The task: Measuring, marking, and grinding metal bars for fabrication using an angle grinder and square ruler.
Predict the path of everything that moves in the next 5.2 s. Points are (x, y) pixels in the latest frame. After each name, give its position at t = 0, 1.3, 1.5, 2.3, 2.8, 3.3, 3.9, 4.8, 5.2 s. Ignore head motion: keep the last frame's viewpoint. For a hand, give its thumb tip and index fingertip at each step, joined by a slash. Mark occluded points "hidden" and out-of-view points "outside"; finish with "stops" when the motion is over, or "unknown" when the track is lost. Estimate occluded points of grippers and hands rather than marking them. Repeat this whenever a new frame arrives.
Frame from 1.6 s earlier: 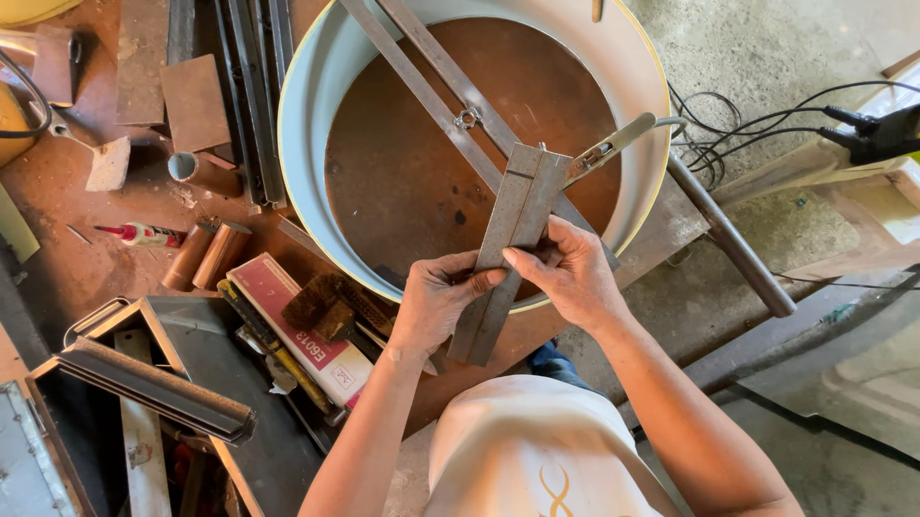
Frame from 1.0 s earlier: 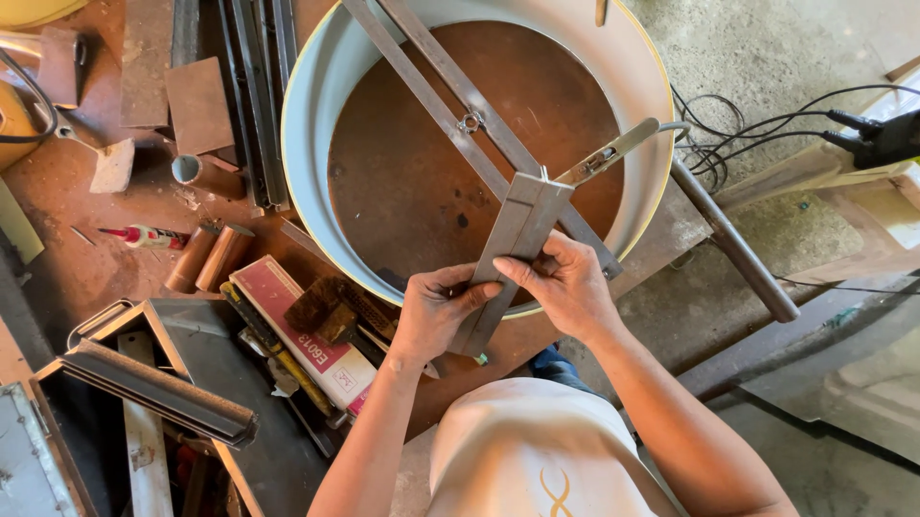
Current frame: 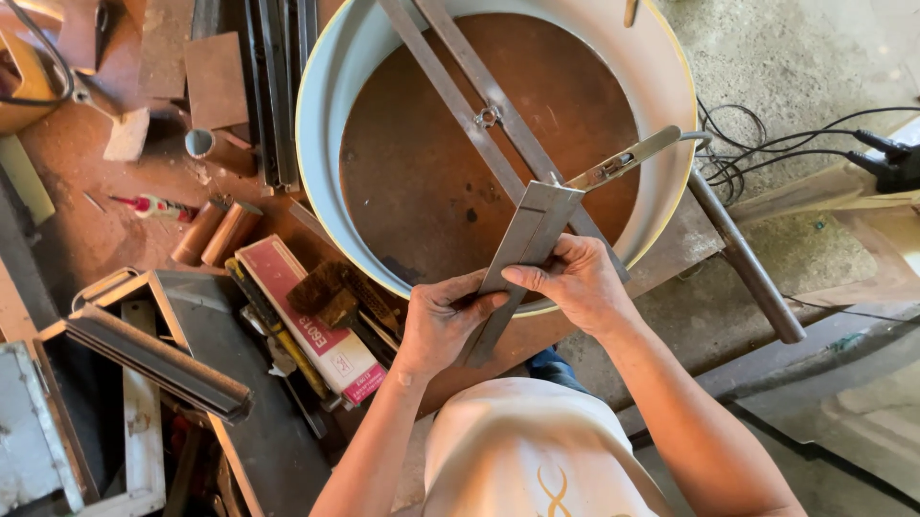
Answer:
steel angle bar: (526, 270) outside outside (295, 492) (392, 427) (423, 430) (438, 415) (471, 393) (471, 396)
steel angle bar: (505, 264) outside outside (268, 510) (370, 433) (401, 436) (412, 419) (453, 391) (454, 393)
metal try square: (142, 438) (142, 438) (153, 433) (400, 316) (412, 311) (367, 374) (368, 342) (428, 325) (427, 331)
left hand: (501, 300)/(504, 276) outside outside (284, 503)/(306, 494) (378, 413)/(401, 411) (408, 418)/(429, 418) (433, 428)/(431, 406) (472, 389)/(471, 386) (471, 390)/(475, 379)
right hand: (513, 277)/(512, 261) (197, 513)/(200, 490) outside/(68, 516) (443, 412)/(421, 389) (497, 472)/(490, 426) (438, 471)/(424, 457) (456, 364)/(442, 350) (484, 351)/(479, 339) (482, 349)/(477, 337)

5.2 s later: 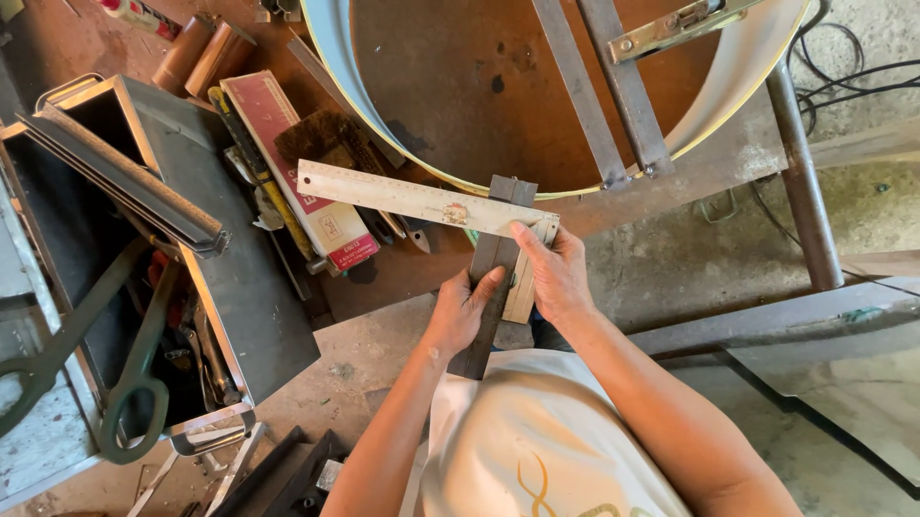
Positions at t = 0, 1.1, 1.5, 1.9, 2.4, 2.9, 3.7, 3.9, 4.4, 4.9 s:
steel angle bar: (496, 281) (502, 281) (503, 280) (501, 281) (501, 280) (499, 284) (335, 324) (328, 330) (340, 331) (355, 326)
steel angle bar: (479, 276) (482, 277) (483, 276) (483, 277) (483, 275) (482, 279) (308, 327) (306, 333) (318, 330) (333, 325)
metal try square: (457, 213) (454, 212) (455, 212) (456, 212) (454, 213) (453, 212) (199, 280) (192, 287) (206, 277) (230, 270)
green utility knife: (466, 232) (466, 232) (466, 232) (466, 232) (466, 232) (466, 232) (466, 232) (467, 227) (468, 211) (468, 211)
left hand: (498, 273)/(501, 268) (492, 249)/(499, 246) (501, 234)/(499, 232) (501, 235)/(502, 232) (502, 232)/(503, 231) (500, 232)/(504, 230) (305, 283)/(333, 278) (305, 293)/(332, 289) (321, 290)/(346, 283) (339, 285)/(356, 277)
right hand: (521, 229)/(515, 219) (518, 225)/(513, 217) (521, 228)/(515, 223) (523, 227)/(515, 220) (522, 228)/(515, 223) (523, 231)/(521, 221) (403, 216)/(405, 203) (414, 205)/(413, 194) (411, 200)/(412, 191) (418, 206)/(423, 202)

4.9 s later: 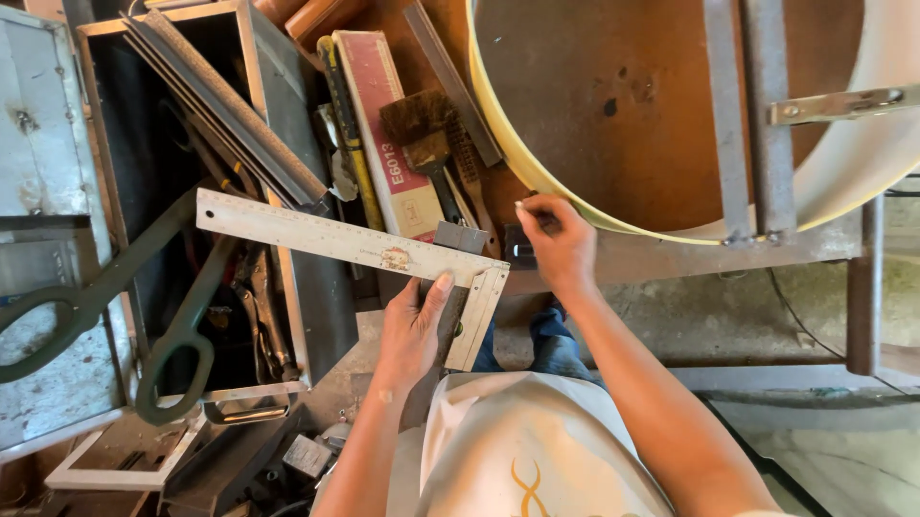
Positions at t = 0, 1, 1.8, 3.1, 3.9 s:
steel angle bar: (447, 326) (576, 299) (569, 296) (403, 345) (781, 295)
steel angle bar: (424, 320) (561, 285) (552, 280) (376, 344) (772, 274)
metal try square: (395, 257) (596, 210) (567, 215) (394, 93) (438, 100)
small white chalk piece: (519, 205) (627, 220) (607, 228) hidden hidden
left hand: (445, 281)/(450, 273) (612, 254)/(589, 257) (591, 261)/(571, 256) (390, 294)/(389, 285) (845, 276)/(782, 272)
right hand: (522, 212)/(527, 209) (634, 223)/(634, 215) (616, 227)/(615, 218) (421, 168)/(423, 153) (743, 312)/(720, 317)

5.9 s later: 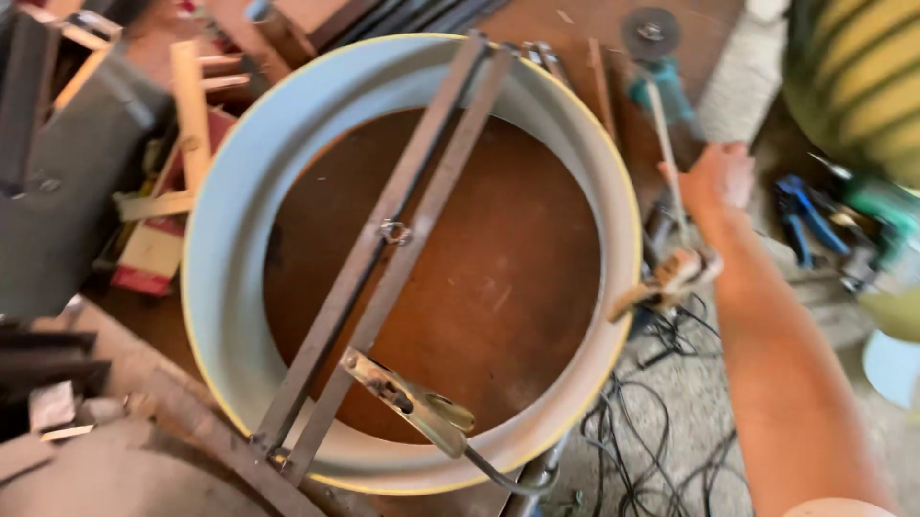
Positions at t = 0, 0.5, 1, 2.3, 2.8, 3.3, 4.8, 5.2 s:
teal angle grinder: (673, 108) (808, 166) hidden outside outside outside outside outside
right hand: (660, 172)/(714, 151) (765, 223)/(795, 224) unknown

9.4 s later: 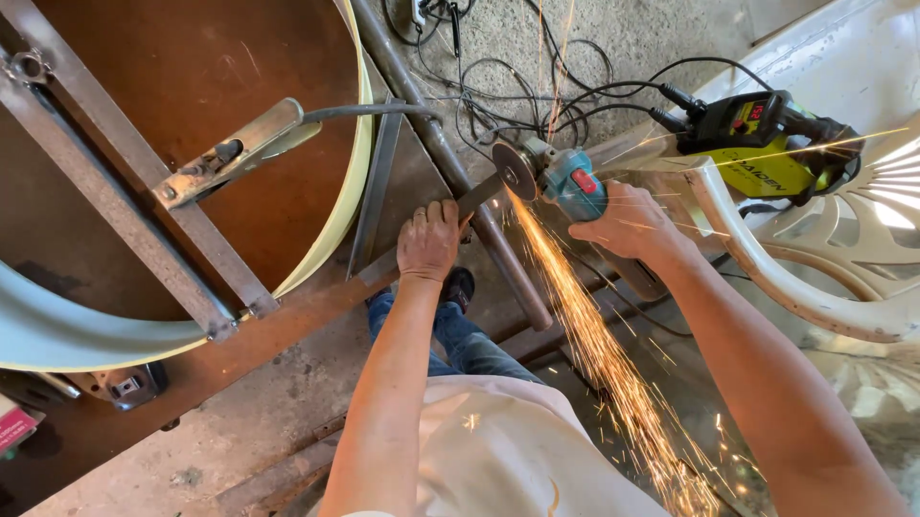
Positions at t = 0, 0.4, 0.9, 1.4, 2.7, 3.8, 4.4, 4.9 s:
right hand: (574, 233)/(609, 207) (579, 238)/(616, 211) (576, 234)/(612, 208) (574, 227)/(605, 204) (569, 240)/(607, 235) (565, 246)/(605, 233) (563, 245)/(602, 231) (557, 241)/(597, 227)

